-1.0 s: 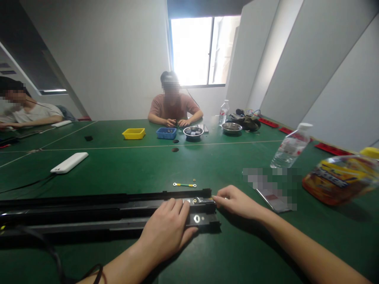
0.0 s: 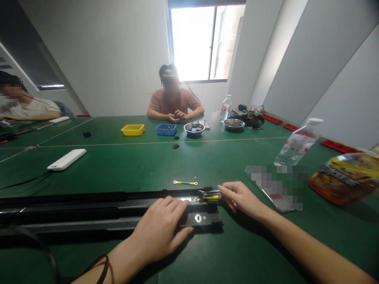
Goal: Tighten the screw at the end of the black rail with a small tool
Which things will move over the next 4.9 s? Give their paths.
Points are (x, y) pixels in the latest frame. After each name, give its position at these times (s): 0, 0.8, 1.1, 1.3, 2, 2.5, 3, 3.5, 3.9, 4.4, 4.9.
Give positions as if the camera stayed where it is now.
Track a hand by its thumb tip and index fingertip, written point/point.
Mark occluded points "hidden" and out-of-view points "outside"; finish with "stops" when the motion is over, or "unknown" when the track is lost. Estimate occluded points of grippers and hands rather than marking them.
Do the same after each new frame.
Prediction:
small silver wrench: (213, 192) (213, 195) (212, 195) (212, 196) (213, 202) (214, 200) (214, 194) (213, 196) (212, 201) (214, 201) (215, 196)
right hand: (217, 187)/(223, 201) (214, 189)/(221, 203) (213, 189)/(220, 202) (212, 190)/(219, 203) (214, 198)/(223, 214) (215, 197)/(227, 212) (216, 190)/(224, 205) (214, 191)/(221, 205) (214, 198)/(225, 212) (215, 197)/(229, 213) (215, 192)/(226, 205)

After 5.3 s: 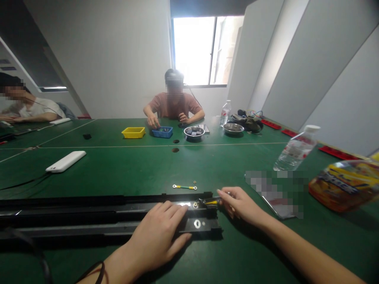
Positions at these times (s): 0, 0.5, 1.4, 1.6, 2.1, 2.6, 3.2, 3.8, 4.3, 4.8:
small silver wrench: (214, 198) (211, 202) (212, 206) (213, 206) (216, 200) (214, 198) (212, 206) (215, 205) (214, 198) (212, 206)
right hand: (216, 191)/(223, 206) (213, 195)/(220, 210) (214, 201)/(225, 218) (215, 200)/(226, 217) (218, 191)/(226, 206) (216, 190)/(224, 206) (214, 204)/(224, 217) (215, 200)/(228, 213) (217, 189)/(227, 205) (214, 199)/(223, 214)

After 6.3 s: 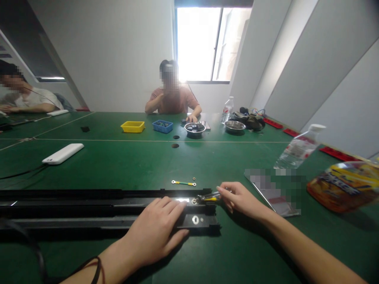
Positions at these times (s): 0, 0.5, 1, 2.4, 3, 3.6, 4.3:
small silver wrench: (213, 194) (212, 194) (212, 195) (213, 202) (213, 194) (211, 195) (210, 202)
right hand: (216, 188)/(224, 201) (214, 187)/(221, 199) (212, 189)/(220, 202) (215, 200)/(225, 215) (214, 187)/(223, 200) (213, 189)/(220, 201) (213, 199)/(223, 215)

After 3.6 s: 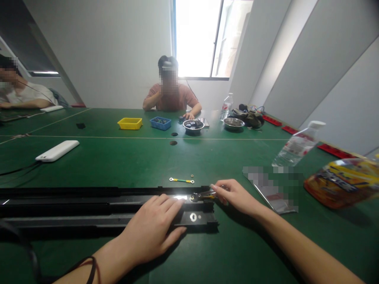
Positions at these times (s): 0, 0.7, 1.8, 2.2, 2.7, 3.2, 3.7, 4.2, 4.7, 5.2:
small silver wrench: (209, 192) (208, 199) (210, 192) (209, 191) (209, 193) (208, 202) (210, 200) (210, 192) (209, 192) (208, 198)
right hand: (211, 186)/(218, 198) (211, 197)/(221, 213) (211, 186)/(216, 197) (211, 185)/(216, 196) (210, 188)/(216, 199) (210, 197)/(219, 211) (211, 198)/(222, 211) (213, 186)/(220, 198) (211, 186)/(218, 199) (210, 194)/(216, 205)

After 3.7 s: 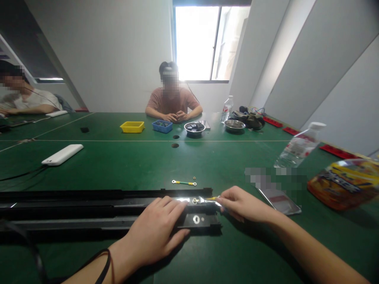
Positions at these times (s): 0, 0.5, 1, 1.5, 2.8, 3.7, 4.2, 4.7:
small silver wrench: (213, 202) (213, 194) (212, 194) (211, 200) (213, 202) (212, 194) (212, 203) (213, 202)
right hand: (214, 200)/(225, 213) (215, 188)/(223, 200) (213, 188)/(221, 201) (212, 196)/(219, 207) (215, 199)/(225, 214) (211, 187)/(221, 200) (213, 200)/(221, 214) (215, 200)/(225, 214)

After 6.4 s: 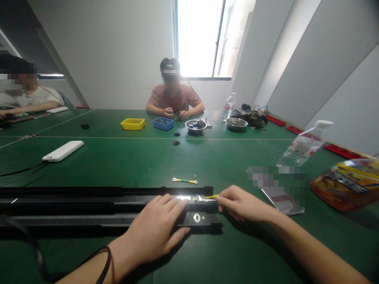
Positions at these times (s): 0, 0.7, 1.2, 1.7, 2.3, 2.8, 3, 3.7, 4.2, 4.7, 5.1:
small silver wrench: (212, 201) (215, 201) (214, 191) (213, 192) (212, 197) (212, 201) (214, 201) (215, 191) (213, 192) (212, 201) (214, 201)
right hand: (214, 198)/(223, 214) (216, 198)/(226, 212) (216, 185)/(223, 196) (214, 187)/(220, 196) (213, 195)/(221, 206) (214, 198)/(225, 214) (214, 199)/(225, 214) (215, 184)/(224, 197) (213, 185)/(222, 198) (212, 199)/(222, 212) (214, 198)/(225, 214)

